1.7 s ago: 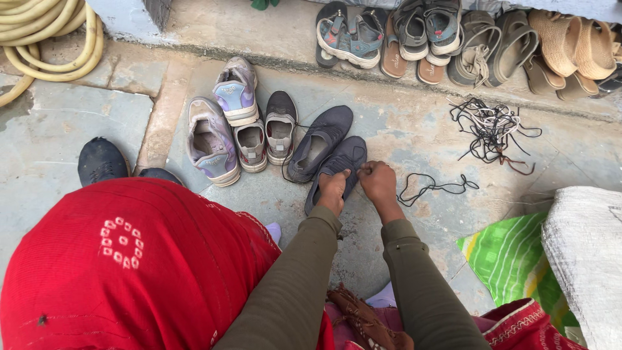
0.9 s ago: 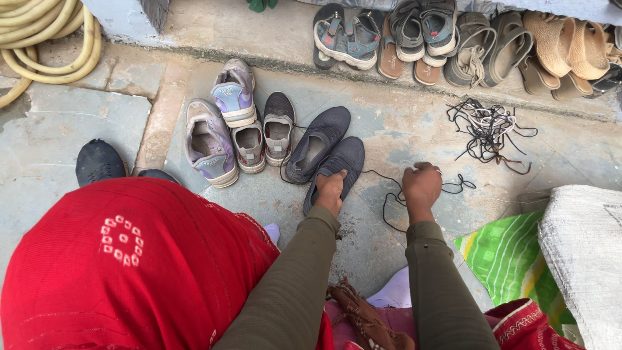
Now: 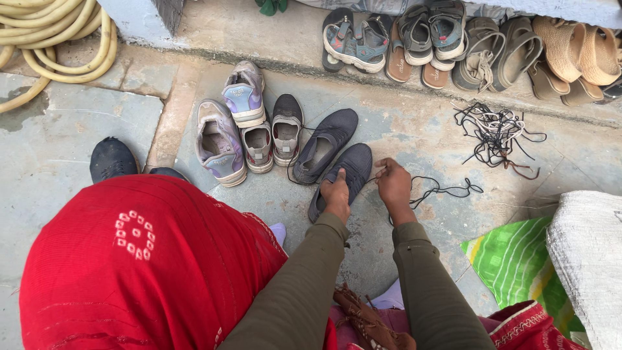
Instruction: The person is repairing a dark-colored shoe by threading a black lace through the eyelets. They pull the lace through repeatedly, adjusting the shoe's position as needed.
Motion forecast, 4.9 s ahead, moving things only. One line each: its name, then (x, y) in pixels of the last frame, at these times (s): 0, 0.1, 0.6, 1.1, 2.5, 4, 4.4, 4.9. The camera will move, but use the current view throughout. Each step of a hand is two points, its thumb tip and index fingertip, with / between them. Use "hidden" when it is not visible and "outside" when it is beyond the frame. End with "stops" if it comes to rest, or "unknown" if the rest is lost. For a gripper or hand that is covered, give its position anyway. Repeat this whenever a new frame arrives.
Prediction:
dark navy knit shoe: (346, 175) (347, 179) (352, 186) stops
black shoelace: (371, 180) (375, 167) (362, 177) (354, 176) stops
right hand: (383, 173)/(377, 166) (382, 168)/(384, 151) (369, 168)/(370, 165) (360, 179)/(360, 177) (360, 177)/(364, 175) (358, 178)/(359, 178) (359, 177)/(364, 179) (359, 177)/(358, 179)

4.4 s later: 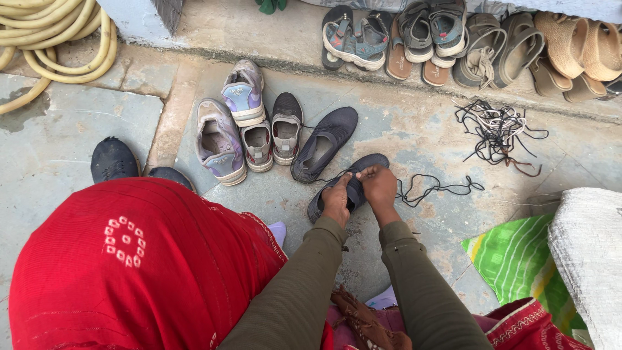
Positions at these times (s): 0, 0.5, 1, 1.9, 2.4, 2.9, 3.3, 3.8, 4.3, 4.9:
black shoelace: (354, 175) (352, 174) (349, 171) (352, 172) (350, 173) (352, 171) (367, 145) (368, 143) (356, 160) (363, 150)
right hand: (359, 175)/(364, 177) (358, 175)/(358, 177) (357, 175)/(354, 167) (359, 173)/(361, 169) (356, 171)/(354, 170) (358, 168)/(359, 171) (404, 109)/(398, 109) (398, 132)/(390, 133) (354, 166)/(358, 169) (392, 141)/(387, 137)

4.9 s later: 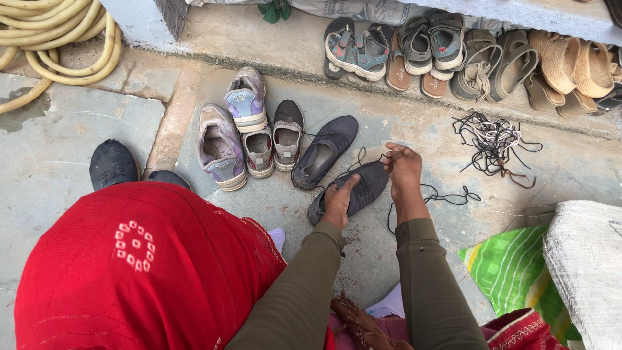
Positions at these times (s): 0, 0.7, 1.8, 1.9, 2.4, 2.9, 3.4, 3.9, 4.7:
black shoelace: (363, 157) (364, 162) (365, 165) (365, 165) (368, 168) stops
left hand: (356, 181)/(337, 187) (364, 200)/(350, 192) (362, 201)/(352, 192) (362, 201)/(351, 192) (361, 204)/(346, 195) (356, 206)/(348, 200) (358, 205)/(341, 183) stops
right hand: (392, 149)/(387, 146) (374, 187)/(371, 185) (368, 191)/(368, 190) (369, 192)/(369, 190) (371, 196)/(369, 196) (366, 201)/(368, 201) (368, 199)/(369, 198) (368, 197)/(368, 197) (362, 204)/(365, 196)

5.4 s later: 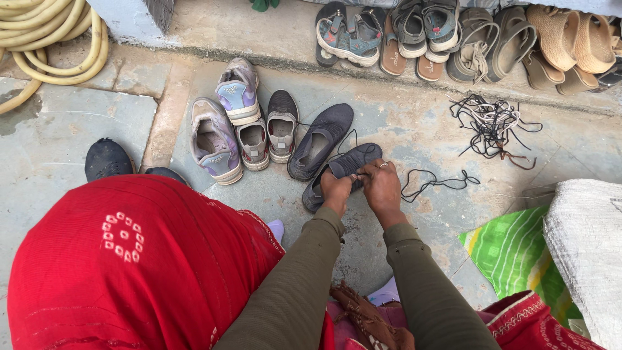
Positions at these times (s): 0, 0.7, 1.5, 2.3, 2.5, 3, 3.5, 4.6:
dark navy knit shoe: (345, 171) (343, 167) (342, 152) (346, 154) (345, 153) (345, 152) (390, 112) (428, 52)
black shoelace: (350, 146) (356, 154) (361, 154) (384, 170) (377, 169) (373, 172) (404, 144) (435, 106)
left hand: (355, 175)/(348, 166) (349, 168)/(340, 166) (334, 159)/(330, 155) (343, 156)/(337, 156) (344, 156)/(343, 156) (347, 155)/(347, 155) (394, 82)/(384, 93) (435, 9)/(436, 24)
right hand: (361, 177)/(361, 172) (360, 173)/(362, 173) (386, 145)/(384, 148) (404, 124)/(406, 122) (378, 139)/(377, 134) (367, 145)/(365, 144) (424, 91)/(421, 89) (471, 49)/(471, 37)

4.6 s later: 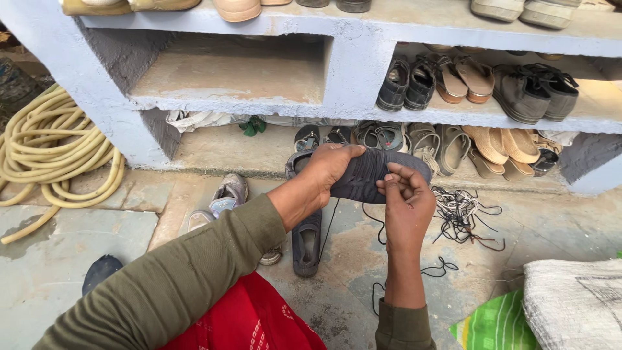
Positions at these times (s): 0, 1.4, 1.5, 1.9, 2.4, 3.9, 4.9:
dark navy knit shoe: (363, 175) (360, 185) (359, 184) (358, 188) (353, 191) (361, 186) (355, 192)
black shoelace: (373, 216) (358, 222) (357, 223) (355, 225) (352, 228) (357, 223) (350, 231)
left hand: (361, 148)/(364, 156) (362, 158)/(362, 166) (362, 160)/(362, 166) (365, 165)/(362, 173) (362, 169)/(352, 181) (376, 165)/(358, 179) (369, 170)/(352, 177)
right hand: (390, 174)/(389, 166) (370, 178)/(374, 182) (369, 177)/(373, 182) (369, 180)/(373, 185) (365, 185)/(368, 186) (377, 175)/(386, 182) (371, 182)/(380, 180)

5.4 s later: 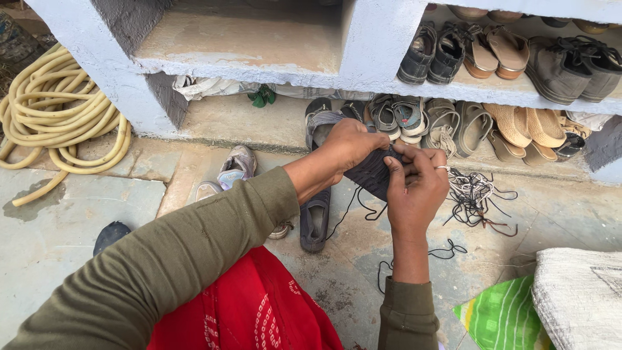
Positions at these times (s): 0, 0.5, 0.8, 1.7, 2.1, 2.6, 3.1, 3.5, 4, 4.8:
dark navy knit shoe: (371, 167) (375, 169) (368, 169) (373, 181) (360, 164) (370, 168) (373, 164) (377, 169) stops
black shoelace: (365, 206) (370, 211) (357, 206) (421, 159) (441, 171) (402, 146) (403, 135) (408, 133) stops
left hand: (385, 142)/(373, 154) (393, 148)/(384, 154) (386, 147)/(376, 154) (377, 161)/(371, 134) (364, 147)/(361, 138) (371, 140)/(361, 131) (368, 135)/(359, 128) (372, 140)/(367, 139) stops
right hand: (386, 157)/(397, 146) (397, 160)/(404, 160) (385, 160)/(393, 152) (499, 153)/(498, 160) (513, 164)/(531, 158) (423, 149)/(431, 139) (435, 150)/(435, 144) (454, 152)/(454, 146) stops

